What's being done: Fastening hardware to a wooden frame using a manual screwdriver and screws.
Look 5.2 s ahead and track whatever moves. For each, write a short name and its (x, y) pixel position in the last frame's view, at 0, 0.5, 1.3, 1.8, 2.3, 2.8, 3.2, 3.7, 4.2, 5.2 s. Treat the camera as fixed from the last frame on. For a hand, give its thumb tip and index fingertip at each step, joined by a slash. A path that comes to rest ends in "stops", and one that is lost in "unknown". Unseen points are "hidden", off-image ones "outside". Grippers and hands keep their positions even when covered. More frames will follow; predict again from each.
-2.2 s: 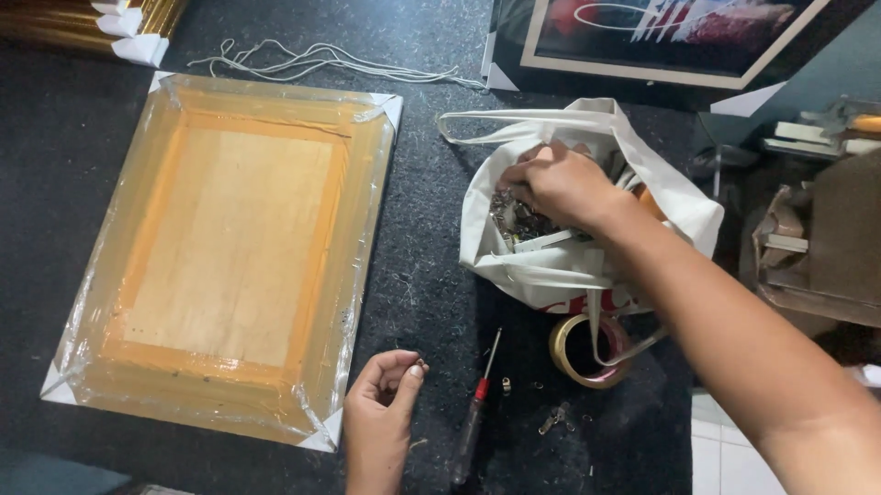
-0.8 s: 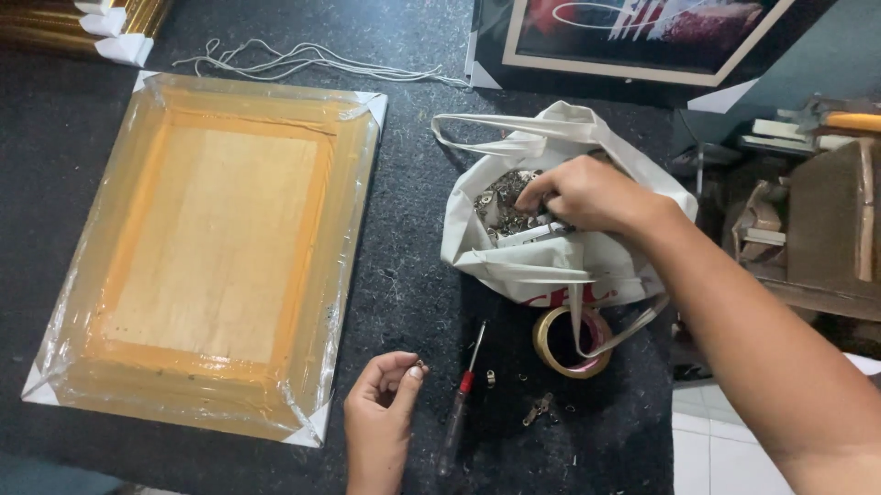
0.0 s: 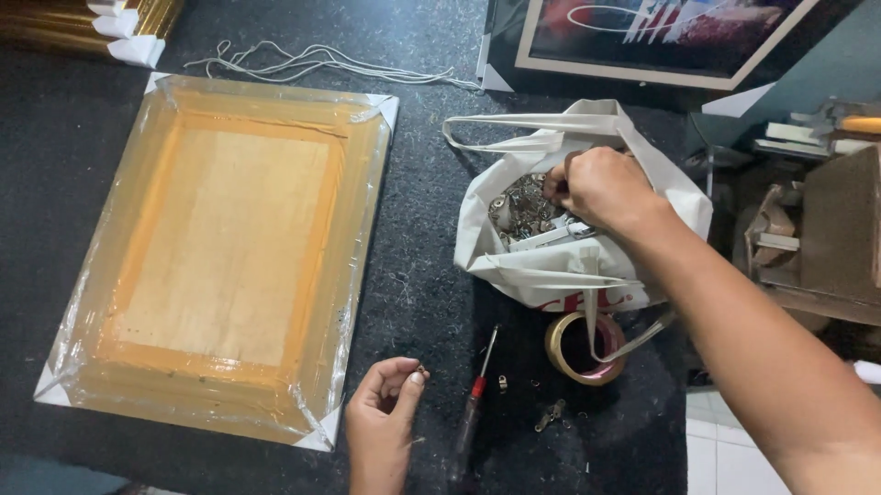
small metal hanger: (423, 371) (430, 367) (430, 372) (430, 370) (430, 361) (462, 360) (431, 417) (319, 445) (301, 412) (253, 467)
small screw: hidden hidden hidden hidden (521, 237) (486, 357) (459, 397) (376, 403) (342, 388) (257, 463)
left hand: (418, 374)/(419, 365) (427, 370)/(429, 361) (426, 375)/(427, 365) (426, 372)/(428, 363) (429, 369)/(431, 354) (462, 373)/(461, 351) (431, 433)/(426, 412) (314, 449)/(311, 441) (257, 438)/(233, 452) (218, 476)/(201, 494)
right hand: (559, 199)/(551, 198) (546, 206)/(543, 201) (542, 189)/(536, 191) (535, 196)/(531, 201) (528, 246)/(525, 240) (497, 370)/(499, 358) (454, 416)/(471, 388) (364, 424)/(390, 398) (336, 406)/(346, 393) (286, 457)/(296, 444)

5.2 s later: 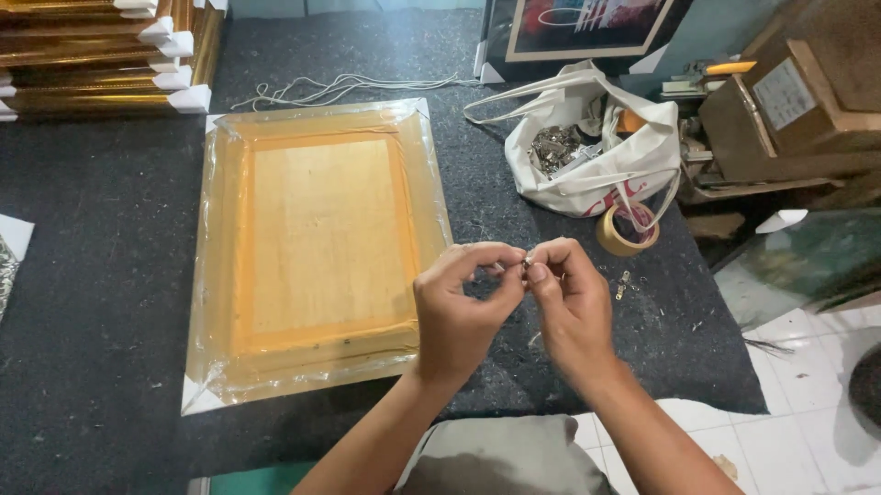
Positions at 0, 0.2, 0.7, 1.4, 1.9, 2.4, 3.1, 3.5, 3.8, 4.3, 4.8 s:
screwdriver with clear and red handle: (569, 286) (569, 286) (569, 286) (569, 286) (569, 286) (561, 285) (483, 279) (481, 283) (484, 273) (492, 270) (491, 270)
small metal hanger: (526, 263) (527, 258) (500, 270) (433, 258) (429, 255) (439, 246) (439, 251) stops
small screw: (529, 258) (529, 254) (503, 266) (436, 257) (430, 254) (440, 245) (441, 249) stops
left hand: (515, 264)/(524, 260) (515, 264)/(522, 260) (497, 279)/(497, 270) (432, 266)/(430, 261) (426, 260)/(426, 253) (435, 251)/(438, 242) (435, 254)/(437, 246) stops
right hand: (537, 259)/(528, 264) (536, 260)/(528, 261) (515, 253)/(507, 293) (476, 254)/(462, 268) (488, 280)/(479, 257) (554, 305)/(565, 264) (487, 301)/(470, 265) (484, 302)/(472, 266) (498, 305)/(478, 268) (502, 292)/(483, 266) (508, 289)/(482, 266)

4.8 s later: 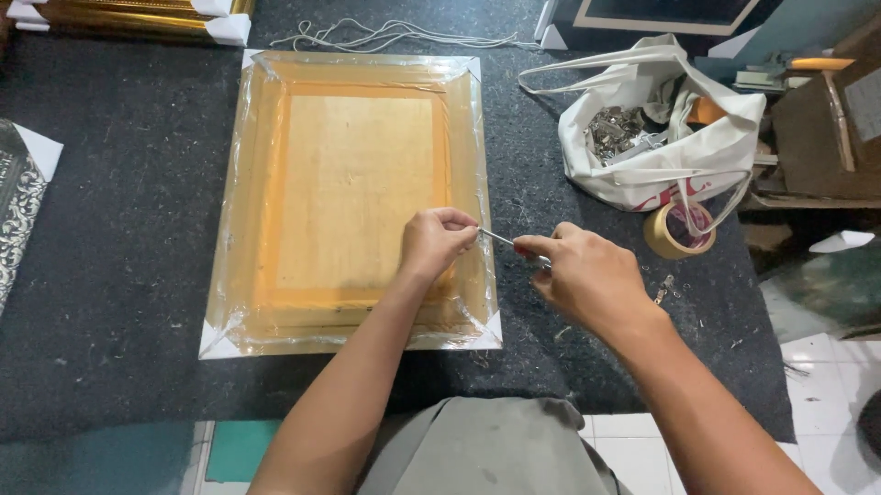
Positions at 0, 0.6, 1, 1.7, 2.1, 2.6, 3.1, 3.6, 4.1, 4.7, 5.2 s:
screwdriver with clear and red handle: (531, 254) (529, 220) (516, 209) (517, 196) (523, 210) (521, 208) (520, 210) (517, 207) (522, 209) (526, 211) (524, 201)
right hand: (548, 278)/(523, 249) (541, 227)/(538, 201) (539, 213)/(526, 193) (526, 192)/(526, 187) (540, 201)/(546, 194) (521, 192)/(536, 195) (546, 210)/(530, 206) (547, 201)/(531, 197) (558, 204)/(519, 192) (576, 208)/(544, 202) (573, 204)/(526, 178)

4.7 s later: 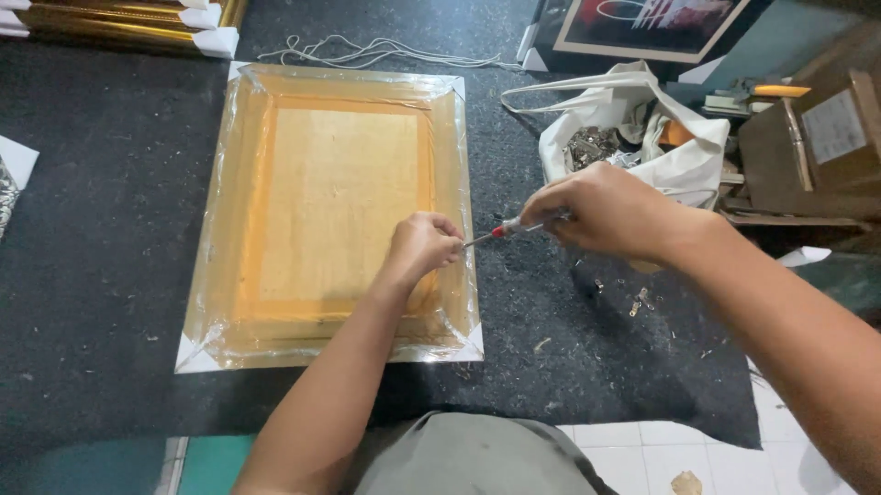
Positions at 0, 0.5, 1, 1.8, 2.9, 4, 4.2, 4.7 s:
screwdriver with clear and red handle: (508, 228) (506, 218) (500, 221) (499, 221) (492, 219) stops
right hand: (555, 226)/(525, 219) (552, 222)/(508, 196) (522, 216)/(524, 201) (509, 207)/(503, 201) (503, 208)/(498, 209) (504, 219)/(487, 220) (498, 202)/(510, 208) (501, 210)/(504, 216)

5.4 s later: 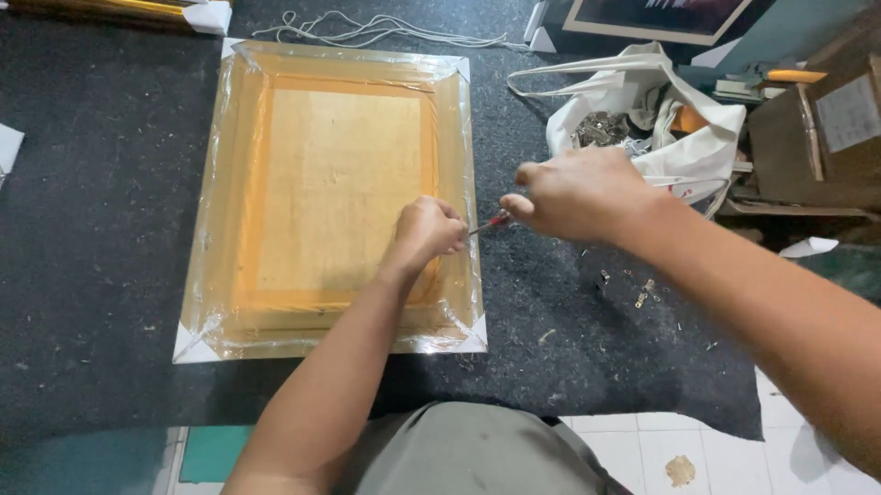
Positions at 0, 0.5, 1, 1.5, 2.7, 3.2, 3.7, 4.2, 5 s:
right hand: (505, 208)/(520, 197) (526, 189)/(548, 204) (497, 196)/(515, 222) (506, 195)/(502, 193) (509, 193)/(518, 195) (514, 209)/(505, 206) (549, 223)/(515, 219) (541, 197)/(507, 196) (524, 180)/(531, 192)

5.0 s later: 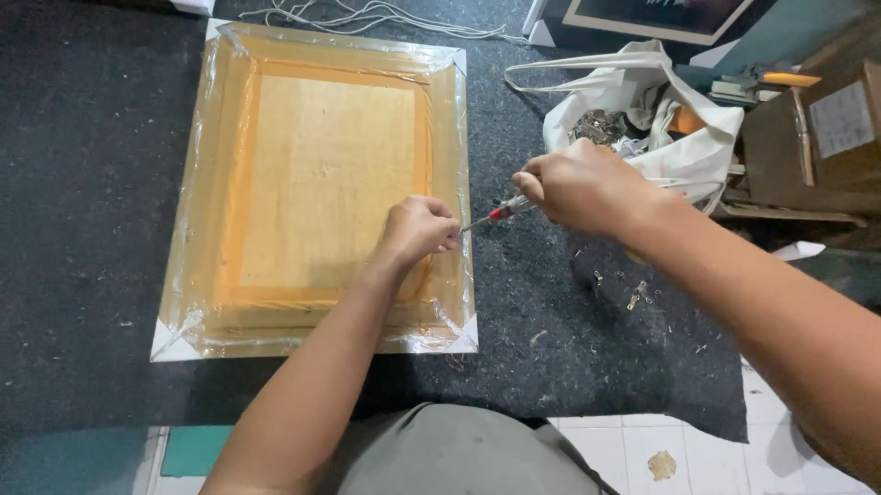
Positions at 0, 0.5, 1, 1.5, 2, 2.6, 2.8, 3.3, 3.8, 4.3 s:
right hand: (520, 180)/(527, 192) (509, 184)/(510, 189) (523, 172)/(528, 199) (494, 170)/(500, 189) (496, 165)/(491, 167) (511, 171)/(512, 183) (517, 178)/(513, 186) (505, 172)/(502, 181) (508, 163)/(502, 165) (498, 166)/(497, 175)

